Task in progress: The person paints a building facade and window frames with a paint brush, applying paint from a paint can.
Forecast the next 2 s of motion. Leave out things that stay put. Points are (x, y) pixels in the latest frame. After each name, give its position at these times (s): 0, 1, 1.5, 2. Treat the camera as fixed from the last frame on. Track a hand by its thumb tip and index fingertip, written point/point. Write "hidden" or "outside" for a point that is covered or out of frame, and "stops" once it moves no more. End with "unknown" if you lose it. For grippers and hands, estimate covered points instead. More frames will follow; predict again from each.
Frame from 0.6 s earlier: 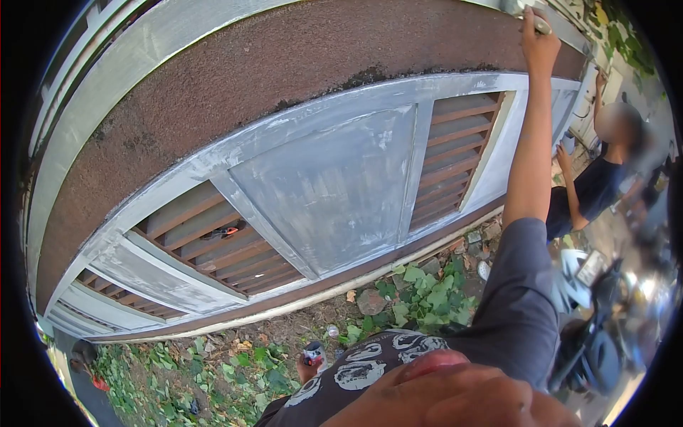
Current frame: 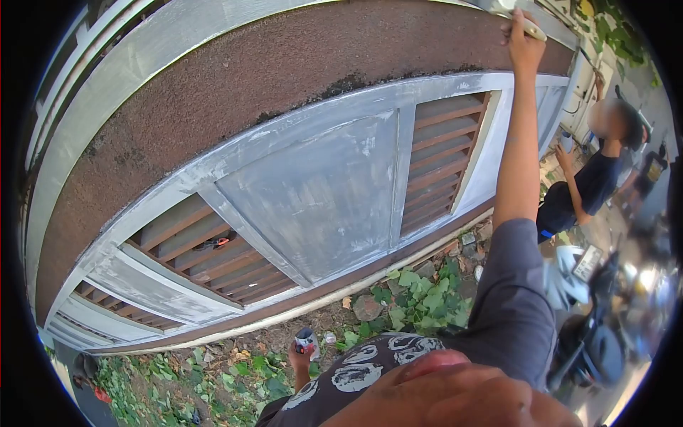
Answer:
paint brush with a pale wooden handle: (516, 17) outside outside (293, 2)
small open paint can: (305, 341) (308, 350) (289, 353) (250, 362)
left hand: (316, 348)/(299, 340) (316, 356)/(302, 351) (299, 360)/(283, 353) (259, 368)/(243, 361)
right hand: (511, 10)/(504, 11) outside outside outside/(237, 7)

